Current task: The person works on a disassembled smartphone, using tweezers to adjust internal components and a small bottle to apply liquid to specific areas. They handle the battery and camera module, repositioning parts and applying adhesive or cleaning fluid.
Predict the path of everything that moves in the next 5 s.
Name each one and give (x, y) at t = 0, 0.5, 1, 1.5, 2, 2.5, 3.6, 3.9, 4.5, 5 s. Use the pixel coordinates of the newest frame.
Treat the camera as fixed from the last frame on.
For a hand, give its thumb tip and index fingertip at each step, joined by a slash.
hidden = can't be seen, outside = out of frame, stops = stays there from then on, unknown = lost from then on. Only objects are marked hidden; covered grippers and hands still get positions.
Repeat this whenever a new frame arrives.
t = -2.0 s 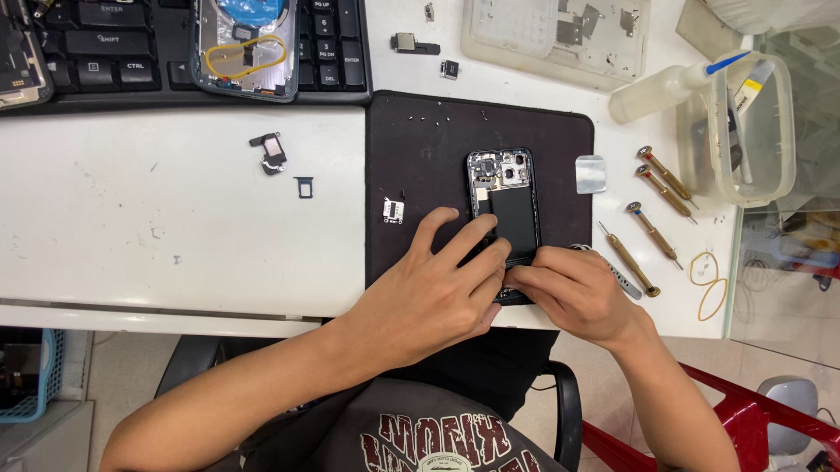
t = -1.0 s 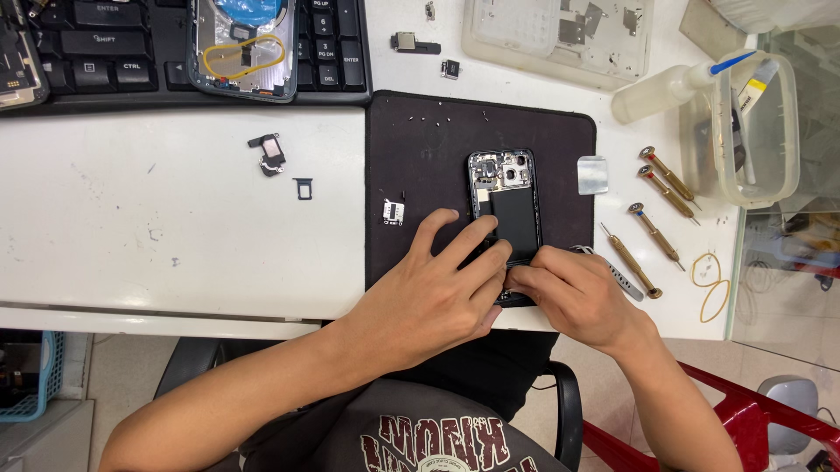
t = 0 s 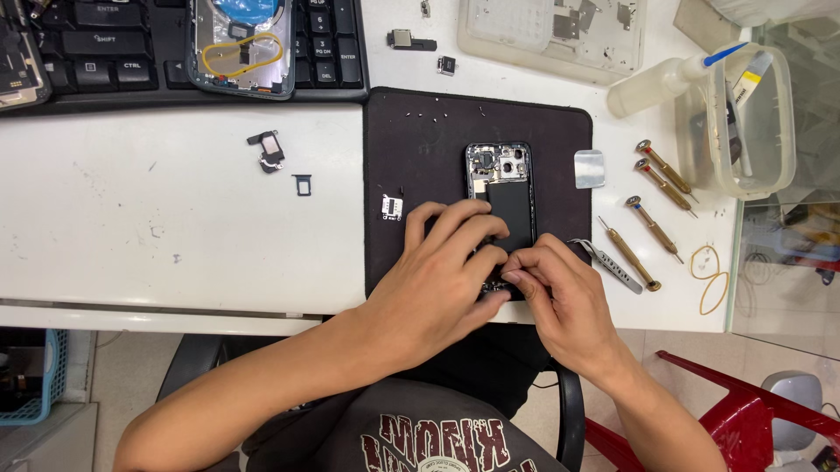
left hand: (502, 307)/(498, 262) (505, 282)/(493, 266) (499, 278)/(492, 264) (501, 277)/(501, 270) (503, 274)/(497, 273) (506, 280)/(505, 269) (494, 298)/(488, 254) stops
right hand: (513, 272)/(509, 268) (509, 270)/(504, 265) (503, 296)/(507, 260) (502, 293)/(507, 258) (497, 281)/(499, 264) (501, 277)/(507, 261) stops

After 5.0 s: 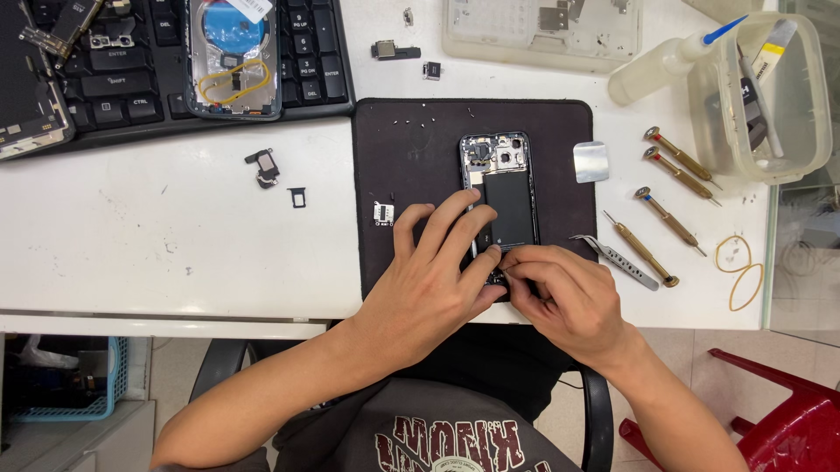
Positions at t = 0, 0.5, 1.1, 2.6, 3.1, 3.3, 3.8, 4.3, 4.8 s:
left hand: (502, 300)/(487, 253) (500, 301)/(488, 254) (499, 299)/(489, 252) (505, 278)/(503, 267) (494, 297)/(501, 245) (495, 298)/(497, 248) stops
right hand: (510, 272)/(518, 269) (512, 273)/(521, 271) (512, 273)/(519, 271) (503, 277)/(504, 256) (507, 273)/(507, 256) (514, 271)/(513, 261) (515, 272)/(513, 264) stops

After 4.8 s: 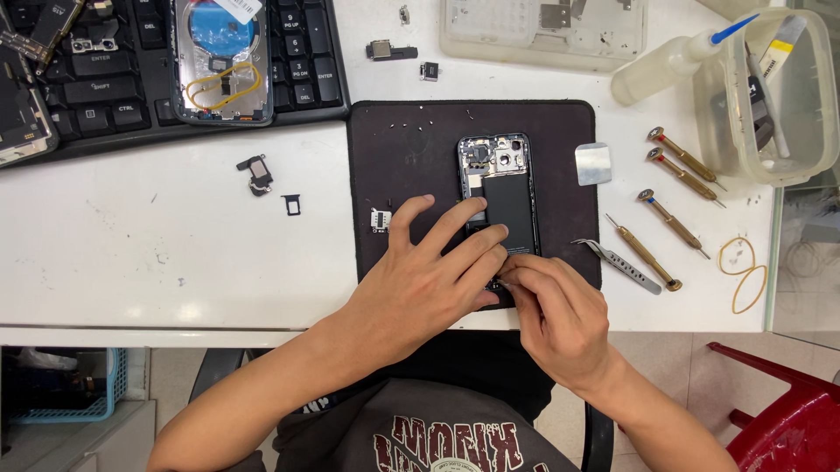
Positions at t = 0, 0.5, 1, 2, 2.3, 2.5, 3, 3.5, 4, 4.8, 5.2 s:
left hand: (494, 307)/(491, 257) (495, 310)/(492, 259) (496, 310)/(493, 258) (495, 310)/(492, 262) (495, 310)/(493, 261) (495, 311)/(493, 262) (493, 310)/(494, 262) (504, 299)/(497, 270) (503, 278)/(498, 268) (497, 302)/(497, 255) (495, 307)/(492, 244)

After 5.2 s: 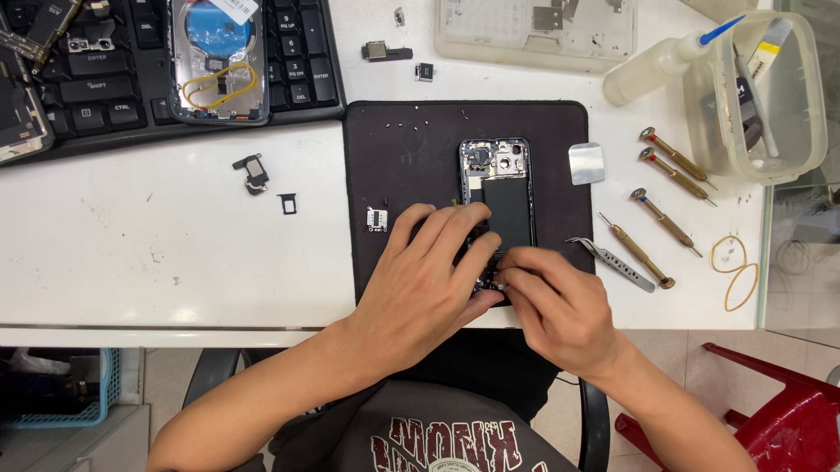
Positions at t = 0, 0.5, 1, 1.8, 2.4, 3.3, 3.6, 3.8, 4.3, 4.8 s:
left hand: (492, 304)/(489, 241) (494, 306)/(485, 239) (497, 308)/(486, 240) (495, 309)/(485, 239) (495, 308)/(485, 239) (494, 305)/(485, 240) (497, 300)/(499, 254) (502, 281)/(499, 263) (508, 281)/(509, 271) (491, 301)/(493, 246)
right hand: (509, 277)/(508, 267) (505, 280)/(507, 271) (508, 284)/(509, 274) (515, 286)/(516, 280) (515, 290)/(516, 283) (514, 293)/(519, 288) (516, 278)/(516, 269) (514, 275)/(513, 269) (506, 276)/(509, 257) (508, 278)/(504, 262)

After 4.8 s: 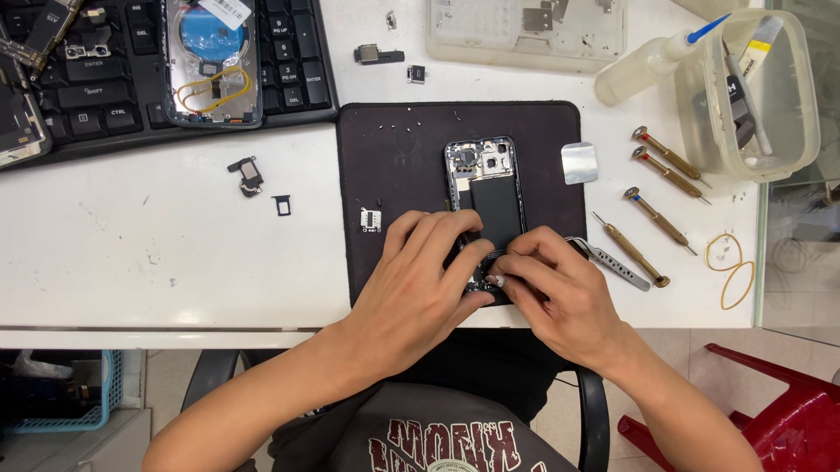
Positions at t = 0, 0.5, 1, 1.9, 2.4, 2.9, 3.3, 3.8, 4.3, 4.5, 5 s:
tiny whitish cleaning wad: (496, 279) (497, 286) (497, 293) (501, 293) (506, 293) (505, 294) (505, 298) (499, 300) (498, 282) (500, 274) hidden
left hand: (485, 302)/(486, 248) (487, 307)/(478, 231) (485, 309)/(477, 231) (485, 307)/(477, 231) (487, 305)/(478, 232) (486, 305)/(477, 232) (485, 305)/(478, 232) (479, 305)/(474, 232) (481, 302)/(488, 243) (488, 300)/(489, 257) (503, 277)/(497, 270)
right hand: (503, 280)/(498, 264) (509, 281)/(503, 268) (505, 288)/(503, 275) (510, 285)/(509, 277) (512, 285)/(512, 279) (511, 284)/(513, 281) (509, 290)/(513, 284) (504, 294)/(506, 291) (504, 286)/(508, 277) (506, 278)/(508, 272) (505, 280)/(505, 254)

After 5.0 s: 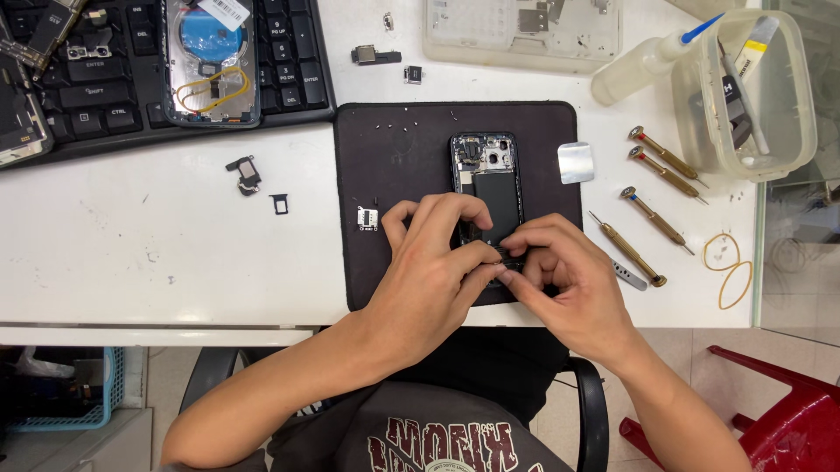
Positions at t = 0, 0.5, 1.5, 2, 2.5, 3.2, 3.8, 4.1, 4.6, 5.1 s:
tiny whitish cleaning wad: hidden hidden (498, 294) (501, 297) (503, 298) (500, 312) (504, 319) (507, 315) (507, 271) (504, 267)
left hand: (500, 276)/(494, 268) (497, 290)/(497, 259) (488, 305)/(476, 210) (487, 308)/(474, 212) (488, 307)/(472, 213) (484, 309)/(472, 214) (486, 309)/(471, 216) (485, 308)/(477, 220) (498, 278)/(487, 268) (500, 276)/(495, 264)
right hand: (503, 278)/(502, 253) (496, 277)/(497, 261) (505, 283)/(500, 274) (514, 290)/(506, 281) (513, 292)/(506, 282) (509, 298)/(502, 288) (513, 307)/(508, 298) (512, 303)/(506, 293) (507, 275)/(506, 271) (496, 279)/(497, 260)

